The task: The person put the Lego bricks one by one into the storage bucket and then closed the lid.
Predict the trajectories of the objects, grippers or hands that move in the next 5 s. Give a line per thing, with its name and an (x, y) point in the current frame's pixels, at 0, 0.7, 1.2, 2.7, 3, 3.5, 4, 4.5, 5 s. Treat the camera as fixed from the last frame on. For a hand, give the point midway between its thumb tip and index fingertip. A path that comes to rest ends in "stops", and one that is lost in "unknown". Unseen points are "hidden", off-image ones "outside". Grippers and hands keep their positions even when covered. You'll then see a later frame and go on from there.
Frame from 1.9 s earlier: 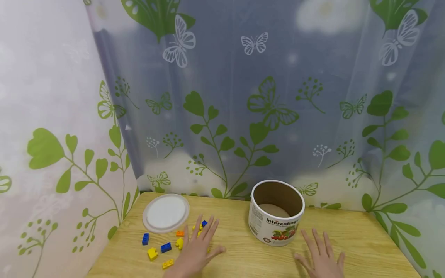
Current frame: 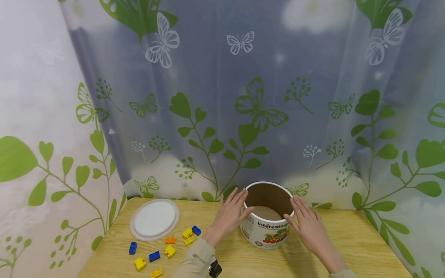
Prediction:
white storage bucket: (267, 215) (262, 220) (257, 223) (243, 238) (244, 240) (245, 242) stops
left hand: (249, 197) (244, 201) (238, 205) (221, 222) (222, 225) (222, 227) stops
right hand: (285, 203) (281, 207) (276, 210) (263, 224) (265, 227) (265, 230) (265, 233) (263, 224) (263, 224)

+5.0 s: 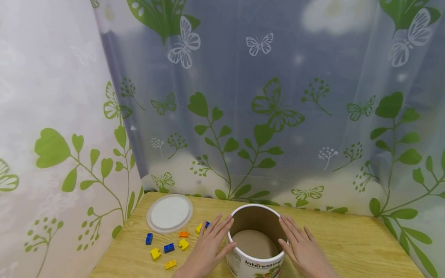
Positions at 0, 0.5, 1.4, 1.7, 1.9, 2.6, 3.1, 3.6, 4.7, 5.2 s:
orange Lego brick: hidden (185, 272) (185, 272) (186, 270) (187, 266) (201, 232) (214, 221) (238, 213) (265, 221) (266, 224)
left hand: (234, 226) (206, 215) (191, 266) (191, 266) (192, 260) (206, 228) (217, 218) (240, 210) (265, 219) (265, 220)

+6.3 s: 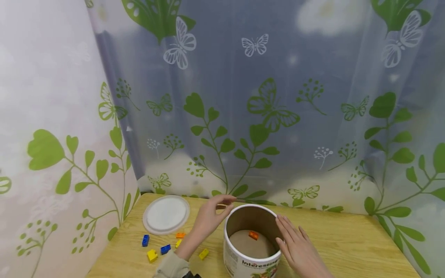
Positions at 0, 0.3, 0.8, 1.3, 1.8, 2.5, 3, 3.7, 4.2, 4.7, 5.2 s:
flat yellow Lego brick: (203, 254) (203, 254) (203, 254) (203, 254) (204, 252) (209, 227) (214, 219) (239, 215) (255, 221) (262, 225) (262, 229)
left hand: (234, 199) (221, 202) (214, 223) (211, 244) (208, 247) (213, 223) (218, 215) (241, 212) (257, 219) (262, 222) (263, 224)

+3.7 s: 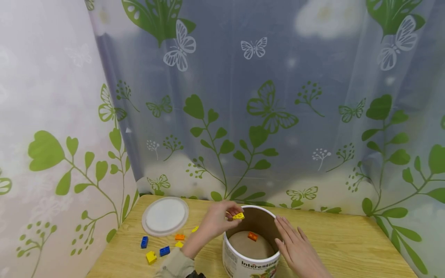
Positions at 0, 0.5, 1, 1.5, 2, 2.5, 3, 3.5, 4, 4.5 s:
flat yellow Lego brick: (238, 216) (254, 222) (261, 226) (262, 230) (261, 241) stops
left hand: (240, 213) (256, 220) (261, 223) (262, 225) (262, 216) (253, 205) (230, 196) (216, 209) (212, 221) (210, 224)

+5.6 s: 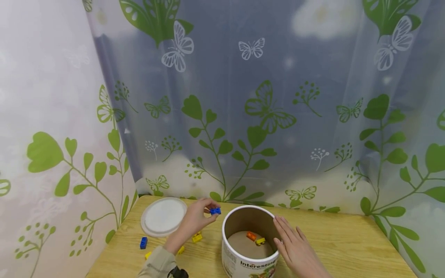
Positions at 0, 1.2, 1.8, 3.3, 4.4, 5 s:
blue Lego brick: (216, 211) (250, 219) (252, 225) (241, 249) stops
left hand: (220, 208) (252, 216) (255, 222) (217, 203) (202, 233) (206, 232)

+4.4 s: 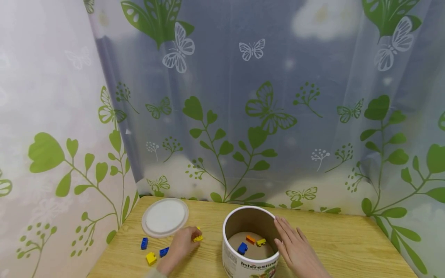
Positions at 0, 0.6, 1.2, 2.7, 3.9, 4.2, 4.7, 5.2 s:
flat yellow Lego brick: (199, 238) (202, 236) (209, 220) (249, 221) (243, 242) stops
left hand: (202, 234) (206, 233) (213, 216) (250, 218) (235, 199) (220, 198) (210, 210) (203, 224)

